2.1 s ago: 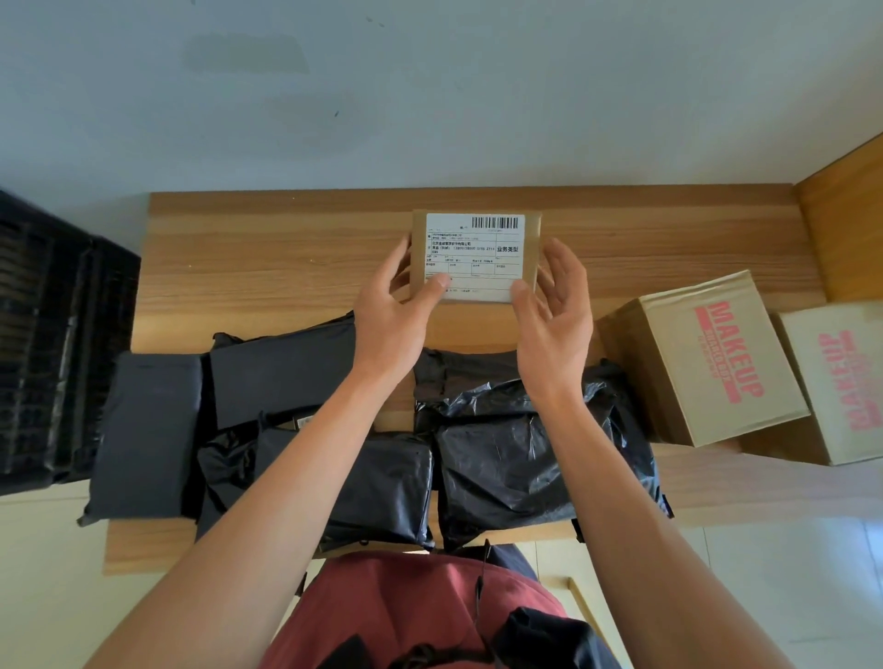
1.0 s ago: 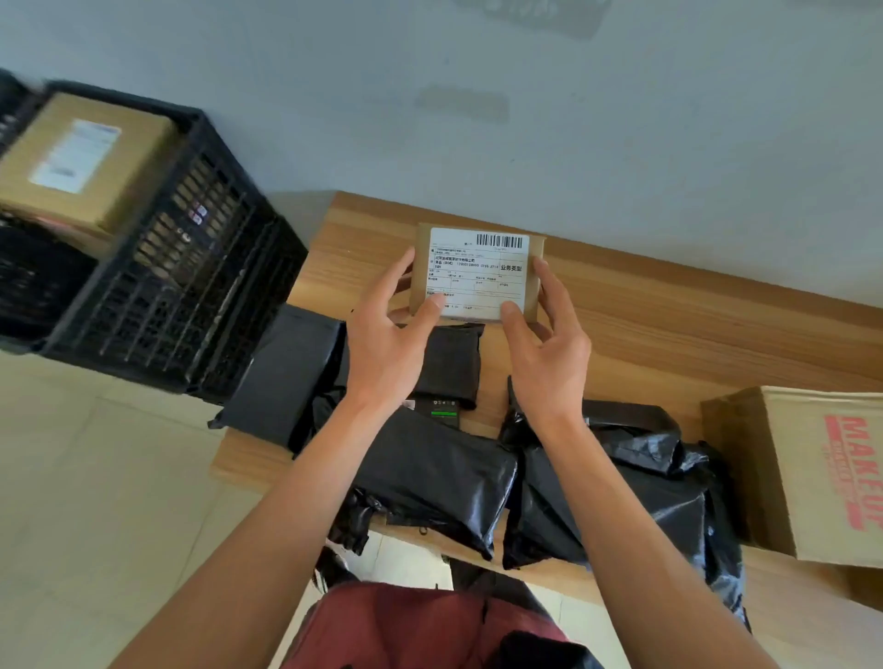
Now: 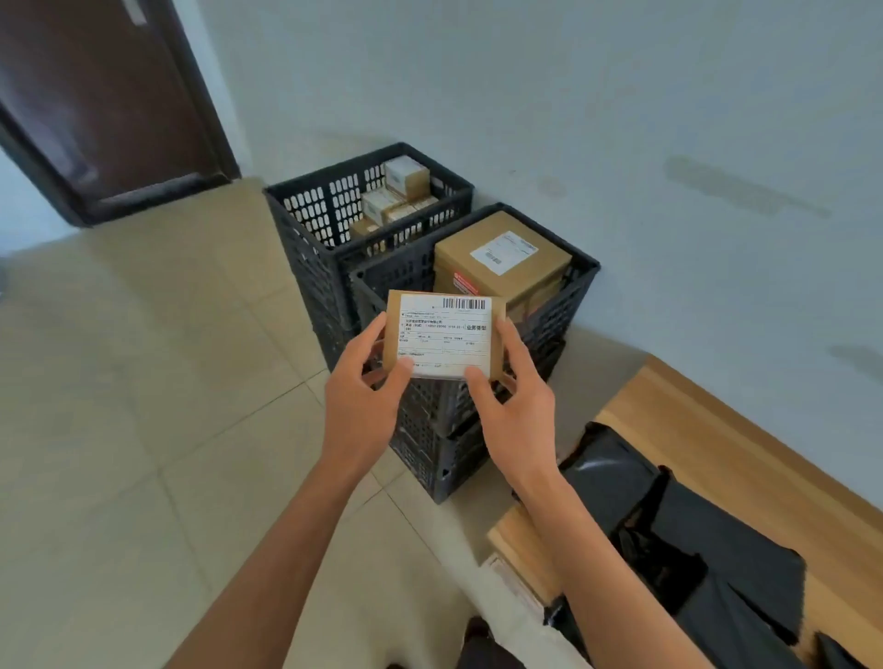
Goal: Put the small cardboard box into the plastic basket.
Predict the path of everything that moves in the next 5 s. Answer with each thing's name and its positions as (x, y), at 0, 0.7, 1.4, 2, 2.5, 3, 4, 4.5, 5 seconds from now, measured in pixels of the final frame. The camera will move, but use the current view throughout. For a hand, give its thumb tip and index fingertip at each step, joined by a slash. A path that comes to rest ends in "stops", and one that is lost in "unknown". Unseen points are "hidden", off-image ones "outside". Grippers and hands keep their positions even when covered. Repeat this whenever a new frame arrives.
small cardboard box with white label: (444, 335) (348, 216) (267, 140) (333, 127) (379, 138) (403, 153) (425, 168) (424, 168) (418, 162)
left hand: (402, 360)/(381, 311) (317, 244)/(307, 207) (253, 169)/(240, 134) (318, 151)/(319, 124) (361, 160)/(369, 145) (385, 171)/(397, 165) (400, 199)/(418, 181) (395, 197)/(416, 183) (410, 179)/(422, 178)
right hand: (472, 368)/(501, 312) (371, 250)/(385, 205) (291, 174)/(303, 136) (348, 160)/(367, 129) (390, 166)/(407, 152) (408, 185)/(425, 178) (421, 202)/(445, 189) (409, 208)/(426, 187) (415, 191)/(426, 185)

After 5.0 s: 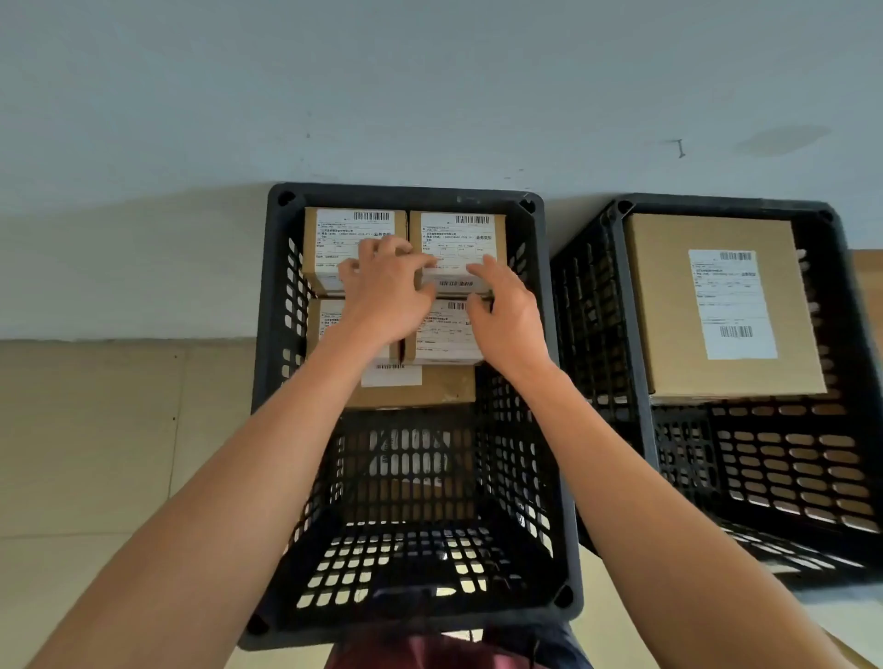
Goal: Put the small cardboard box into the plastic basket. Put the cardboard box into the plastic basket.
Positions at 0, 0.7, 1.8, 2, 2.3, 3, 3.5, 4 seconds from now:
small cardboard box with white label: (458, 251) (509, 289) hidden hidden hidden hidden hidden hidden
left hand: (432, 280)/(434, 251) (635, 355)/(645, 325) outside outside outside outside outside outside
right hand: (475, 299)/(472, 265) (729, 402)/(726, 378) outside outside outside outside outside outside

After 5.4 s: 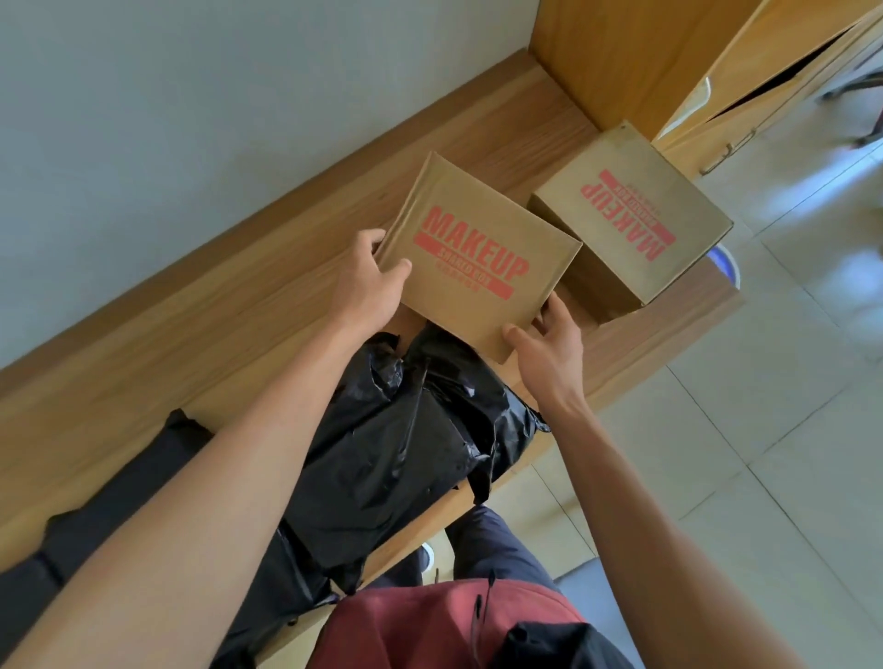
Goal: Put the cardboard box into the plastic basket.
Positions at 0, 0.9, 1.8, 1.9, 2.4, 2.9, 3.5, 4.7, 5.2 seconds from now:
cardboard box with red MAKEUP print: (473, 257) (194, 313) (192, 349) (192, 353) (135, 390) (105, 359) outside outside outside
left hand: (405, 255)/(387, 231) (21, 381)/(109, 377) (11, 446)/(60, 416) (23, 451)/(58, 429) (36, 488)/outside outside outside outside outside
right hand: (512, 330)/(529, 283) (247, 312)/(277, 281) (325, 358)/(296, 348) (319, 358)/(297, 345) (157, 359)/(169, 356) (146, 416)/(167, 370) (23, 550)/(67, 440) outside outside

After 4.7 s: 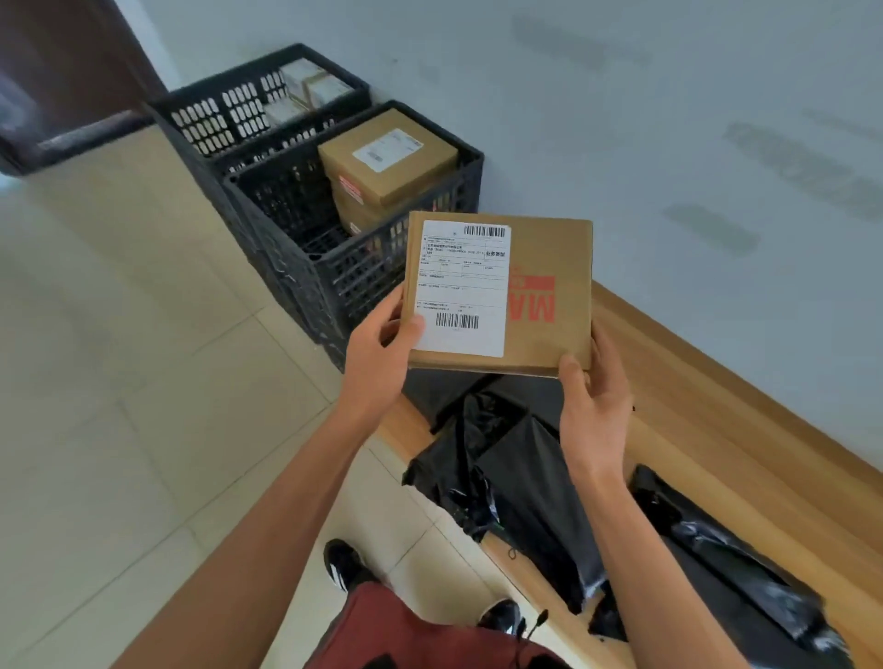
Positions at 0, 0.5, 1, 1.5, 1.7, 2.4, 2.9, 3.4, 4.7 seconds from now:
cardboard box with red MAKEUP print: (498, 292) (231, 229) (133, 170) (116, 99) (110, 82) (89, 25) (167, 34) (203, 91) (230, 144)
left hand: (416, 314)/(412, 275) (160, 273)/(156, 242) (67, 221)/(63, 190) (50, 139)/(47, 113) (45, 118)/(41, 91) (47, 51)/(52, 31) (124, 36)/(137, 24) (170, 85)/(183, 82) (207, 131)/(224, 134)
right hand: (570, 355)/(589, 316) (306, 270)/(320, 238) (207, 205)/(222, 174) (180, 132)/(194, 108) (173, 118)/(185, 95) (135, 67)/(142, 33) (194, 83)/(225, 58) (209, 124)/(241, 103) (221, 171)/(261, 169)

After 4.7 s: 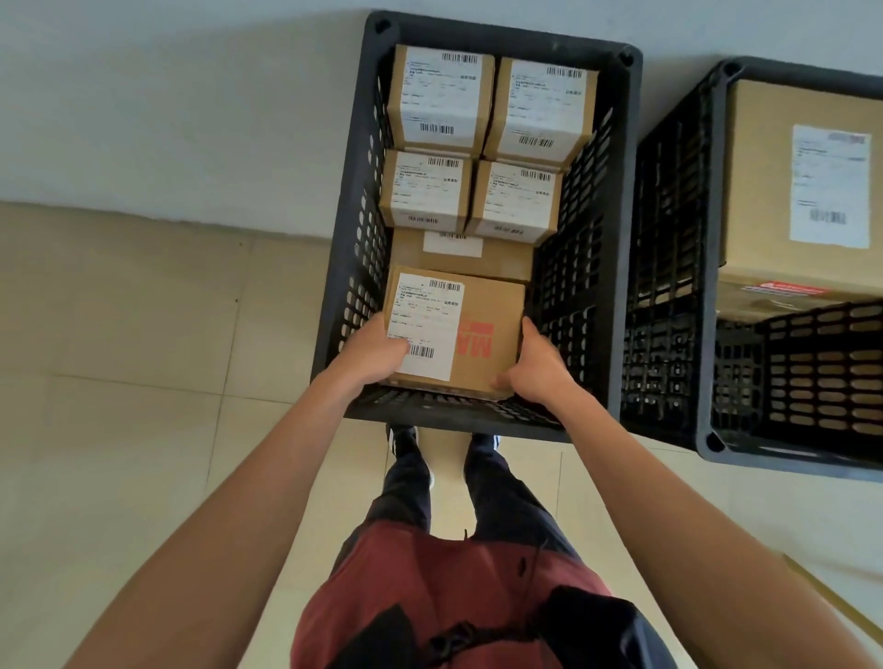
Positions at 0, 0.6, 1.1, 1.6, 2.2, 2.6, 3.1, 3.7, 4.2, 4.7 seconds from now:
left hand: (404, 342)/(405, 315) (407, 347)/(396, 330) (404, 358)/(382, 320) (415, 350)/(410, 328) (578, 326)/(588, 296) outside outside outside outside outside
right hand: (491, 387)/(514, 327) (489, 353)/(502, 316) (481, 364)/(497, 334) (495, 354)/(509, 333) (664, 410)/(688, 378) outside outside outside outside outside

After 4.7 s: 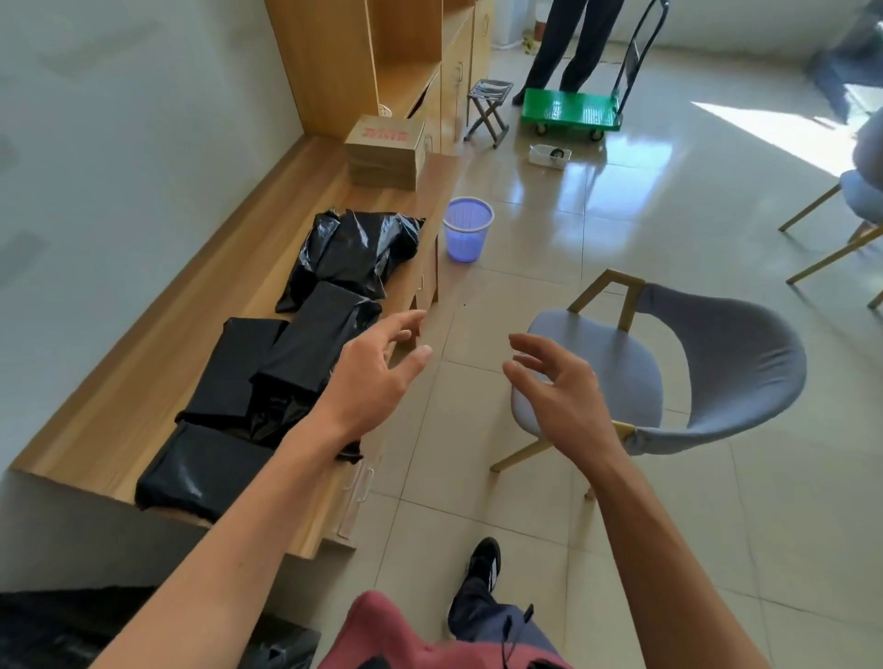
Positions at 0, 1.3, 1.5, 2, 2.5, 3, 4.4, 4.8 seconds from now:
cardboard box with red MAKEUP print: (385, 150) (385, 150) (385, 150) (385, 150) (385, 150) (385, 148) (340, 126) (335, 128)
left hand: (427, 346)/(425, 310) (421, 137)/(419, 126) (419, 125)/(415, 115) (412, 124)/(405, 121) (390, 143)/(378, 149) (399, 136)/(378, 157) (354, 101)/(337, 135) (349, 129)/(329, 148)
right hand: (505, 362)/(509, 334) (473, 142)/(470, 130) (464, 126)/(461, 115) (450, 118)/(445, 115) (423, 123)/(418, 112) (417, 128)/(413, 125) (361, 73)/(357, 88) (372, 86)/(366, 98)

